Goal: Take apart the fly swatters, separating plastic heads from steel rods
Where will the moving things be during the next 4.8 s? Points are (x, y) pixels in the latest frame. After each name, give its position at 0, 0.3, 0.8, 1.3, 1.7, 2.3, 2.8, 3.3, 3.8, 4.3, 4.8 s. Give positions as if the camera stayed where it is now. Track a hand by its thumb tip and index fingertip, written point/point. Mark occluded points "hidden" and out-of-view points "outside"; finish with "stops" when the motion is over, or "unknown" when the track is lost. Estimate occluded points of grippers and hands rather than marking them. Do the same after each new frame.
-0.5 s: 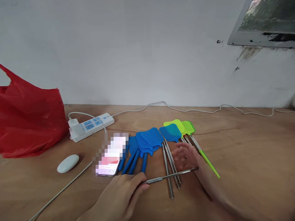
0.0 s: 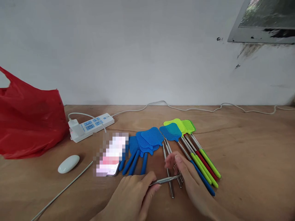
telescopic steel rod: (157, 182) (154, 175) (157, 171) (164, 170) (166, 180) (170, 182) (174, 181) (179, 179) (176, 180) (173, 189) (177, 184)
left hand: (155, 184)/(152, 194) (156, 179)/(151, 192) (161, 175)/(159, 172) (144, 169)/(145, 174) (147, 178)/(143, 192) (141, 179)/(140, 195) (143, 180)/(139, 196) (146, 179)/(144, 189) (138, 179)/(137, 192) (149, 188)/(150, 197) (145, 185)/(145, 192)
right hand: (175, 156)/(167, 165) (171, 165)/(169, 169) (166, 180)/(164, 172) (177, 173)/(173, 176) (170, 179)/(173, 187) (177, 181)/(186, 195) (182, 179)/(184, 190) (178, 181)/(179, 188) (182, 181)/(182, 190) (170, 188)/(172, 196) (178, 185)/(176, 190)

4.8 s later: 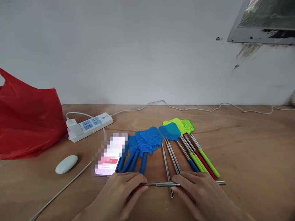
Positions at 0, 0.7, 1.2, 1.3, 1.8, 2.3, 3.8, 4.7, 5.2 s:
telescopic steel rod: (176, 184) (168, 182) (161, 186) (161, 185) (163, 190) (179, 159) (176, 154) (174, 156) (172, 157)
blue plastic swatter head: (151, 136) (151, 136) (151, 136) (151, 136) (151, 136) (151, 136) (144, 141) (141, 141) (138, 141)
left hand: (144, 185)/(144, 192) (148, 165)/(138, 186) (139, 145)/(145, 154) (138, 143)/(146, 152) (142, 145)/(151, 151) (147, 148)/(148, 151) (149, 161)/(150, 148) (147, 161)/(149, 146) (145, 157)/(147, 144)
right hand: (177, 185)/(175, 190) (174, 184)/(178, 193) (174, 186)/(179, 196) (173, 187)/(178, 196) (159, 190)/(166, 196) (177, 161)/(181, 170) (175, 154)/(169, 153) (173, 156)/(169, 157) (170, 158)/(165, 154)

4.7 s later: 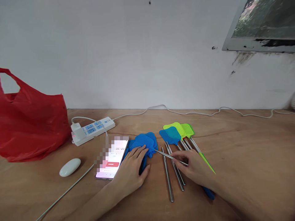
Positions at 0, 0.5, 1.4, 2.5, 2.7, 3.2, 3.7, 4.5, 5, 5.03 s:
telescopic steel rod: (175, 159) (172, 160) (172, 158) (173, 162) (172, 160) (177, 155) (176, 156) (183, 159) (180, 157) (179, 157)
blue plastic swatter head: (142, 144) (140, 145) (136, 150) (135, 153) (135, 151) (138, 143) (140, 149) (168, 117) (186, 119) (189, 121)
blue handle grip: (143, 169) (143, 169) (143, 169) (143, 169) (143, 169) (143, 169) (143, 169) (143, 172) (151, 173) (151, 173)
left hand: (149, 165)/(150, 150) (146, 160)/(149, 148) (138, 152)/(143, 152) (138, 155)/(145, 157) (140, 154)/(146, 156) (134, 140)/(130, 130) (142, 147)/(139, 151) (146, 166)/(139, 171) (153, 172)/(150, 175) (154, 174)/(153, 175)
right hand: (174, 159)/(170, 160) (171, 161)/(165, 158) (175, 160)/(169, 158) (172, 163)/(169, 165) (171, 160)/(171, 165) (177, 157)/(173, 154) (178, 158)/(170, 154) (178, 146)/(175, 151) (179, 146)/(177, 147) (180, 145)/(177, 146)

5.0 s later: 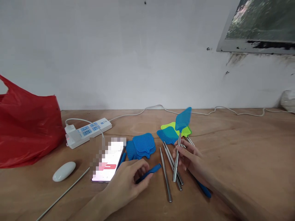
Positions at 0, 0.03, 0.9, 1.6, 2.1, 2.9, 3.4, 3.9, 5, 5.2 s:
telescopic steel rod: (177, 157) (176, 157) (172, 154) (164, 157) (166, 159) (177, 154) (181, 152) (181, 154) (179, 157) (179, 157)
blue plastic swatter head: (183, 119) (186, 120) (204, 124) (196, 133) (197, 134) (198, 118) (166, 130) (167, 134) stops
blue handle grip: (148, 174) (149, 174) (146, 178) (148, 171) (150, 173) (169, 169) (199, 181) (197, 184) stops
telescopic steel rod: (174, 163) (174, 163) (174, 163) (174, 163) (174, 163) (174, 163) (174, 163) (174, 163) (188, 161) (192, 159)
left hand: (151, 173)/(148, 176) (152, 174)/(151, 176) (156, 175)/(157, 178) (154, 169)/(152, 181) (155, 172)/(152, 184) (155, 172)/(153, 181) (148, 171)/(147, 181) stops
right hand: (176, 145)/(174, 147) (177, 145)/(174, 146) (179, 145)/(174, 146) (180, 143)/(174, 148) (179, 144)/(174, 149) (181, 144)/(176, 148) (177, 150)/(176, 149) (180, 153)/(179, 154) (180, 146)/(180, 153) (185, 137)/(179, 144)

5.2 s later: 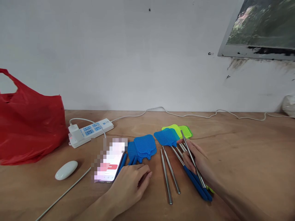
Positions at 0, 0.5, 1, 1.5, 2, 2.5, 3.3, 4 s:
telescopic steel rod: (193, 160) (193, 169) (194, 171) (186, 169) (173, 166) (171, 175) (181, 175) (169, 177)
left hand: (148, 172)/(145, 183) (149, 172)/(146, 183) (149, 173)/(145, 184) (146, 164)/(145, 173) (152, 171)/(155, 164) (149, 172)/(143, 185) (136, 175)/(131, 188) (141, 180)/(135, 194)
right hand: (186, 139)/(179, 146) (178, 145)/(178, 157) (179, 149)/(179, 160) (173, 156)/(165, 158) (169, 168)/(165, 167) (167, 175)/(175, 184) (181, 177)/(176, 180) (177, 182)/(179, 184)

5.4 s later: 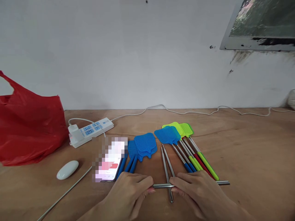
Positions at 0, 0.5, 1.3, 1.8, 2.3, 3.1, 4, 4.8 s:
telescopic steel rod: (177, 185) (182, 184) (174, 188) (175, 187) (174, 185) (178, 153) (175, 146) (179, 143)
blue plastic swatter head: (145, 142) (145, 142) (145, 142) (145, 142) (145, 142) (145, 142) (146, 149) (151, 157)
left hand: (151, 186)/(144, 200) (142, 181)/(138, 193) (149, 186)/(145, 200) (148, 186)/(142, 201) (140, 184)/(139, 196) (135, 162)/(144, 157) (145, 162)/(151, 156) (149, 166)/(157, 161)
right hand: (176, 187)/(176, 195) (183, 185)/(187, 196) (178, 188)/(180, 193) (176, 187)/(183, 197) (178, 185)/(185, 195) (178, 158)/(181, 167) (175, 147)/(174, 144) (189, 138)/(183, 142)

